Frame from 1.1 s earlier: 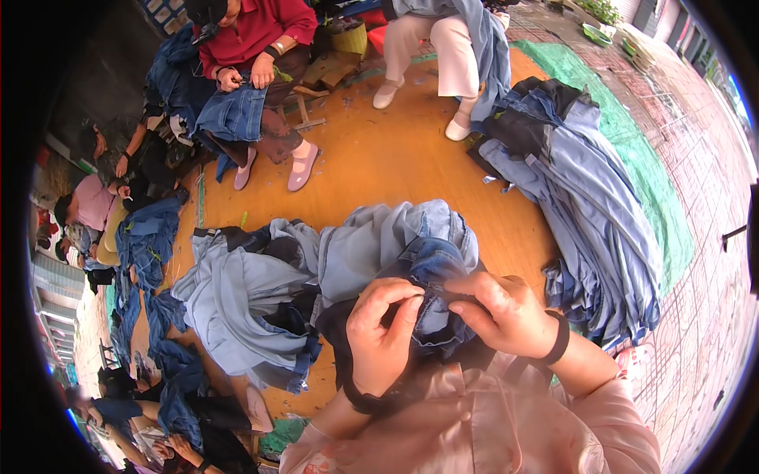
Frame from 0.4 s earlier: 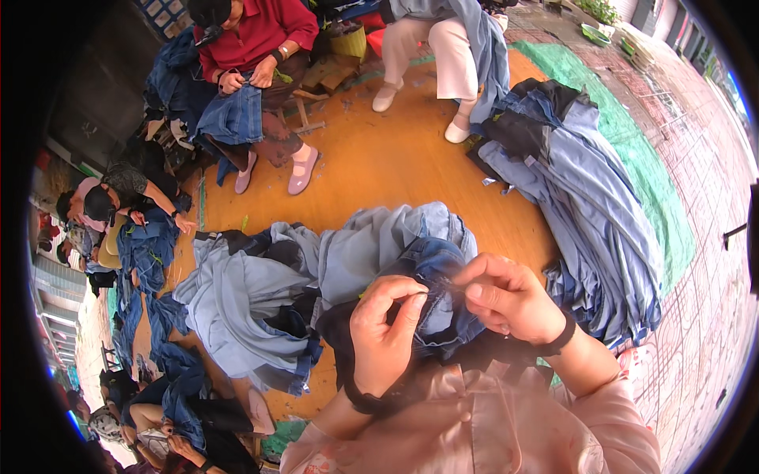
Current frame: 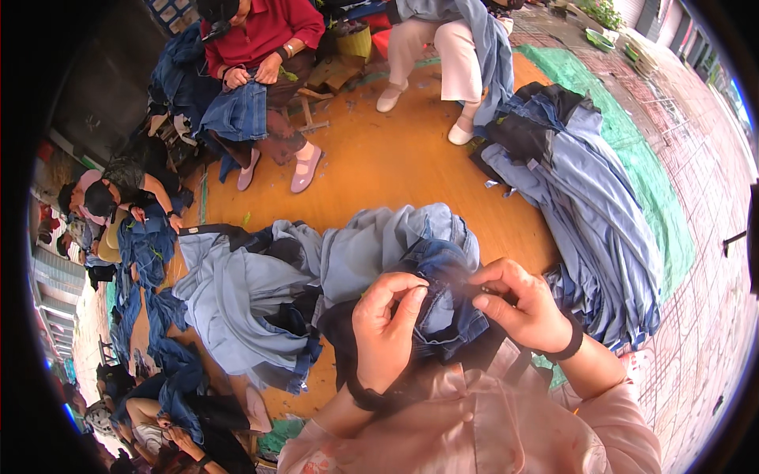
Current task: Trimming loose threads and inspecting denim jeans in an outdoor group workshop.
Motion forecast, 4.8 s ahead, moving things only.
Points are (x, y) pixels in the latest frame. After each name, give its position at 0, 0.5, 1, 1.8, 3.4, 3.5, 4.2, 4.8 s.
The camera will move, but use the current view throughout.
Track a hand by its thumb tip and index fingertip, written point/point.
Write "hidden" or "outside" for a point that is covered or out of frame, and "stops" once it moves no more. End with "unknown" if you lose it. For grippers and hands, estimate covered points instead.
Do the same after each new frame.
small metal thread snips: (474, 288) (472, 293) (464, 294) (462, 293) (460, 297) (460, 297) (447, 292) (432, 285)
left hand: (419, 291)/(421, 284) (417, 291)/(418, 284) (414, 290)/(414, 284) (412, 292)/(412, 283) (425, 291)/(426, 284) (425, 291)/(426, 284) (385, 267)/(384, 255) (399, 266)/(400, 258)
right hand: (477, 301)/(476, 278) (476, 307)/(475, 285) (469, 308)/(468, 286) (466, 306)/(465, 285) (479, 316)/(470, 299) (479, 316)/(470, 300) (453, 305)/(452, 280) (443, 298)/(442, 280)

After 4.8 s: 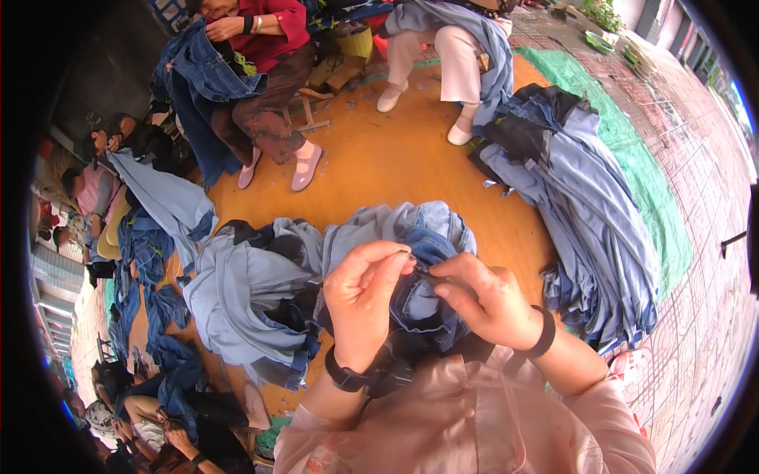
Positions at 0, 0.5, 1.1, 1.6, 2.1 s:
small metal thread snips: (432, 277) (482, 263) (459, 307) (492, 278) (467, 296)
left hand: (400, 257)/(401, 250) (331, 221)/(322, 197) (427, 294)/(419, 284) (418, 287)/(415, 277) (415, 278)/(419, 270)
right hand: (442, 290)/(442, 272) (483, 276)/(484, 258) (459, 321)/(463, 298) (482, 289)/(490, 269) (465, 306)/(470, 286)

